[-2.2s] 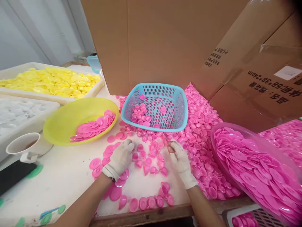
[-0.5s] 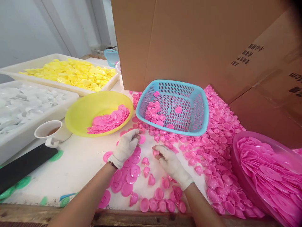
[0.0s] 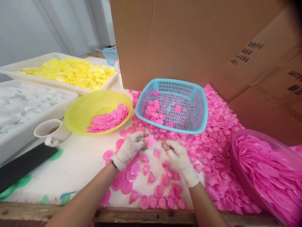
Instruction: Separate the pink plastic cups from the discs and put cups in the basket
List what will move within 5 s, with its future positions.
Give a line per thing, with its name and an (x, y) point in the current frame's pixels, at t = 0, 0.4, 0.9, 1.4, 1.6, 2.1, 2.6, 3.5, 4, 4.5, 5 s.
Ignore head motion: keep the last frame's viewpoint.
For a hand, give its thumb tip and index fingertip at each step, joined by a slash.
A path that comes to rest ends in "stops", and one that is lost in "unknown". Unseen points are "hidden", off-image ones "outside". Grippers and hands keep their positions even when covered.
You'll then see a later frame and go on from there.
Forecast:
pink plastic disc: (149, 142) (157, 152) (157, 154) (157, 153) (156, 154) hidden hidden hidden hidden hidden hidden
pink plastic disc: hidden hidden hidden hidden hidden (137, 150) (143, 148) (154, 148) (156, 152) (156, 152) (156, 155)
left hand: (150, 141)/(149, 137) (152, 148)/(153, 149) (155, 153)/(154, 152) (152, 156)/(153, 153) (153, 156)/(156, 151) (133, 147)/(137, 148) (139, 146)/(144, 144) (153, 147)/(152, 143) (155, 152)/(155, 152) (154, 154)/(154, 151) (150, 150)/(153, 146)
right hand: (165, 148)/(161, 146) (160, 150)/(159, 151) (155, 152)/(156, 153) (158, 151)/(157, 151) (156, 151)/(155, 152) (156, 157)/(150, 156) (155, 158)/(156, 160) (162, 148)/(158, 146) (156, 151)/(156, 152) (156, 149)/(157, 152) (157, 152)/(157, 153)

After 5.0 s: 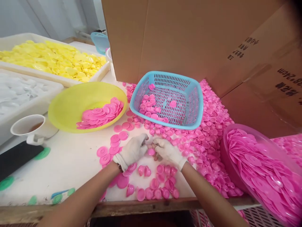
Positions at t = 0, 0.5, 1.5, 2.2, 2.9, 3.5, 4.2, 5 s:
pink plastic disc: hidden (136, 156) hidden (140, 138) (149, 148) (150, 151) (150, 152) (170, 119)
small pink plastic cup: hidden hidden hidden (141, 163) (149, 152) (150, 154) (149, 152) hidden
left hand: (146, 147)/(149, 143) (132, 153)/(134, 151) unknown
right hand: (153, 148)/(153, 149) (138, 179)/(139, 174) (155, 148)/(149, 142) (143, 165)/(141, 162) (152, 148)/(151, 150) (151, 149)/(150, 150) (150, 149)/(146, 148) (154, 130)/(152, 127)

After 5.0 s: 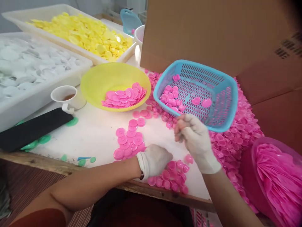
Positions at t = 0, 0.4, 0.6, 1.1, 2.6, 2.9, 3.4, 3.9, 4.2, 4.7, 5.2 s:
pink plastic disc: hidden hidden (160, 121) (172, 143) (164, 143) (164, 139) (166, 138) hidden hidden hidden hidden
small pink plastic cup: hidden hidden (169, 156) (170, 145) (164, 145) (165, 143) (166, 142) hidden hidden hidden hidden
pink plastic disc: hidden hidden hidden hidden hidden hidden hidden hidden (160, 139) (161, 123) (167, 136)
small pink plastic cup: hidden hidden hidden hidden hidden hidden hidden hidden (171, 164) (159, 140) (159, 152)
left hand: (165, 166)/(166, 164) (164, 160)/(167, 161) (167, 155)/(168, 156) (170, 144)/(175, 143) (164, 137)/(164, 140) (166, 141)/(164, 140) (162, 140)/(163, 138) (148, 150)/(151, 150) (158, 140)/(160, 140) (162, 123)/(158, 123) (166, 136)/(165, 135)

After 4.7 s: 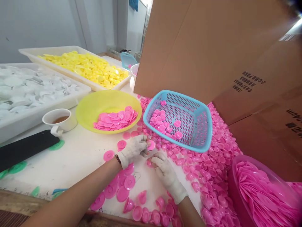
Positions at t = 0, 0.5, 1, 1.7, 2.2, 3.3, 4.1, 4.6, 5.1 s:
pink plastic disc: (151, 145) (157, 158) (158, 163) (154, 160) (153, 161) hidden hidden hidden hidden
small pink plastic cup: (150, 163) (149, 176) (154, 163) (155, 164) (154, 163) hidden hidden hidden hidden
left hand: (152, 144)/(148, 144) (156, 158)/(156, 157) (153, 168)/(155, 165) (152, 165)/(153, 161) (153, 166)/(154, 161) unknown
right hand: (157, 166)/(148, 165) (165, 162)/(162, 159) (162, 163)/(162, 164) (156, 161)/(156, 163) (154, 160)/(152, 161) (155, 173)/(150, 172) (163, 166)/(163, 167) (156, 166)/(155, 164) (157, 165)/(154, 164)

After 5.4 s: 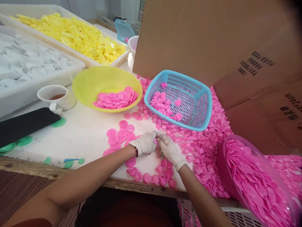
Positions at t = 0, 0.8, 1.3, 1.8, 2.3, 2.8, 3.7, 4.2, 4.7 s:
pink plastic disc: hidden (138, 139) (168, 143) (160, 144) (158, 143) (156, 144) (178, 117) hidden hidden
small pink plastic cup: hidden hidden (160, 145) (156, 145) (158, 147) (156, 149) hidden hidden hidden
pink plastic disc: hidden hidden hidden hidden hidden hidden hidden (128, 137) (167, 140)
left hand: (154, 145)/(156, 141) (163, 170)/(167, 168) (158, 144)/(160, 146) (158, 138)/(156, 142) (159, 143)/(157, 144) (155, 146)/(156, 145) (160, 168)/(160, 166) (159, 173)/(164, 166) (159, 143)/(160, 145)
right hand: (158, 141)/(156, 141) (144, 139)/(138, 137) (169, 142)/(169, 139) (161, 143)/(161, 143) (157, 142)/(156, 143) (155, 145)/(156, 146) (180, 135)/(181, 125) (135, 142)/(128, 145) (168, 140)/(169, 140)

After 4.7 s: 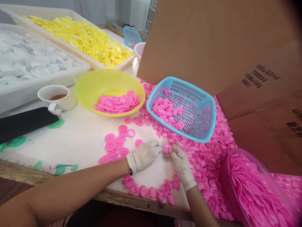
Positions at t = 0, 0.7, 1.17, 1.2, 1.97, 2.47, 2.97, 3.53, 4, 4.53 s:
pink plastic disc: (167, 149) (167, 151) (158, 151) (158, 151) (158, 152) hidden hidden hidden hidden hidden
pink plastic disc: (139, 143) (139, 143) (139, 143) (139, 143) (139, 143) (139, 143) (153, 140) (164, 166) (166, 165) (166, 169)
small pink plastic cup: hidden hidden hidden hidden hidden hidden hidden (164, 169) (166, 171) (167, 175)
left hand: (159, 153)/(159, 155) (157, 151)/(159, 154) (155, 153)/(157, 153) (155, 154)/(157, 153) (155, 155)/(156, 152) (166, 187)/(171, 186) (160, 169)/(162, 172) (169, 166)/(167, 166) unknown
right hand: (169, 149)/(169, 149) (167, 151)/(167, 153) (159, 150)/(157, 152) (159, 150)/(157, 152) (159, 150)/(158, 152) (175, 147)/(171, 141) (154, 143)/(151, 139) (173, 176)/(162, 165) (172, 171)/(169, 161) (169, 174)/(165, 173)

